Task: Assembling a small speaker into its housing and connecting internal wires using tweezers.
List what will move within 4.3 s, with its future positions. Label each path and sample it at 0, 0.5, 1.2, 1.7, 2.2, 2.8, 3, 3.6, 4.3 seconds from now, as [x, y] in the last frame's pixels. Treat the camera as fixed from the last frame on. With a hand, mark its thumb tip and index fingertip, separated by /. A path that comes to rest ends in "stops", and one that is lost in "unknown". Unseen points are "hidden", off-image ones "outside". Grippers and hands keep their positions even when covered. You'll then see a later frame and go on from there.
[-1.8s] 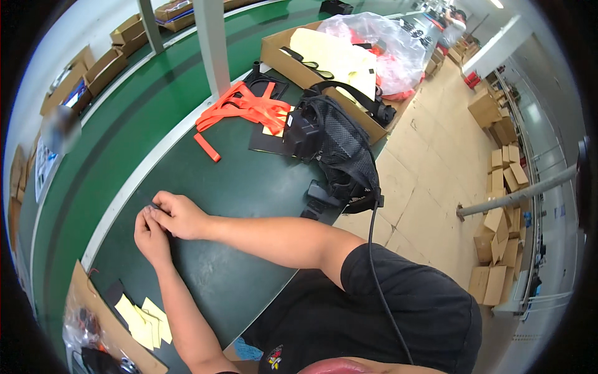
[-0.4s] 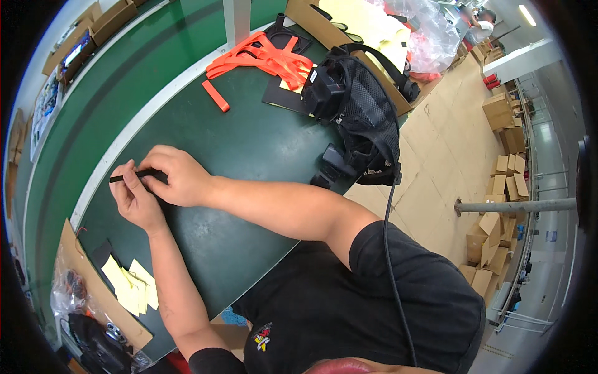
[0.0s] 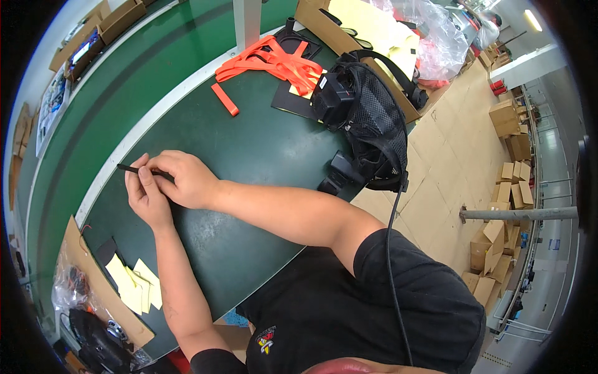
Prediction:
black tweezers: [143, 171] [142, 169] [145, 166] [149, 164] [155, 152] [153, 155] [150, 152] [153, 146] [154, 147]
left hand: [141, 165]/[145, 156] [139, 166]/[146, 159] [142, 166]/[145, 161] [146, 166]/[142, 164] [159, 154]/[156, 155] [157, 153]/[158, 151] [149, 155]/[150, 153] outside/[144, 372] [98, 356]/[117, 348]
right hand: [153, 181]/[153, 172] [154, 177]/[152, 168] [149, 177]/[153, 168] [153, 170]/[152, 163] [161, 165]/[161, 158] [162, 163]/[161, 157] [162, 161]/[161, 155] stops

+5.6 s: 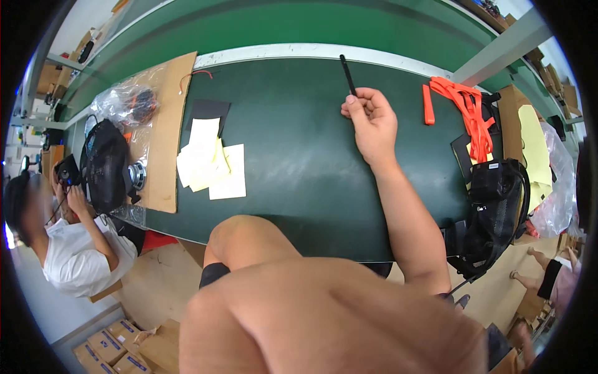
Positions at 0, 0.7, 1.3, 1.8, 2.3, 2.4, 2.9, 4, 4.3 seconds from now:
black tweezers: [350, 81] [343, 77] [360, 76] [338, 88] stops
left hand: [313, 295]/[377, 288] [307, 327]/[377, 332] [321, 77]/[318, 76] [340, 95]/[341, 87] stops

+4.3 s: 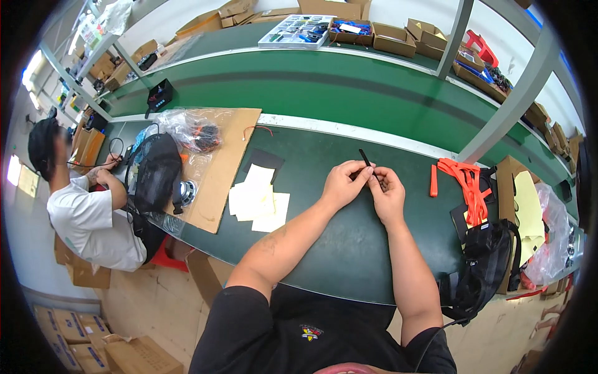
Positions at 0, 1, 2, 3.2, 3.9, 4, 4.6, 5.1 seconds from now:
black tweezers: [368, 165] [368, 165] [365, 164] [365, 165] [368, 163] [370, 163] [391, 162] [397, 174]
left hand: [369, 169]/[370, 166] [369, 170]/[370, 166] [368, 170]/[369, 167] [367, 169]/[368, 167] [370, 168]/[370, 164] [372, 168]/[371, 165] [371, 178]/[370, 173] [229, 83]/[223, 81]
right hand: [370, 176]/[372, 171] [370, 175]/[372, 171] [367, 175]/[369, 172] [367, 175]/[369, 172] [369, 175]/[369, 170] [371, 174]/[372, 170] [385, 173]/[387, 170] [392, 183]/[394, 181]

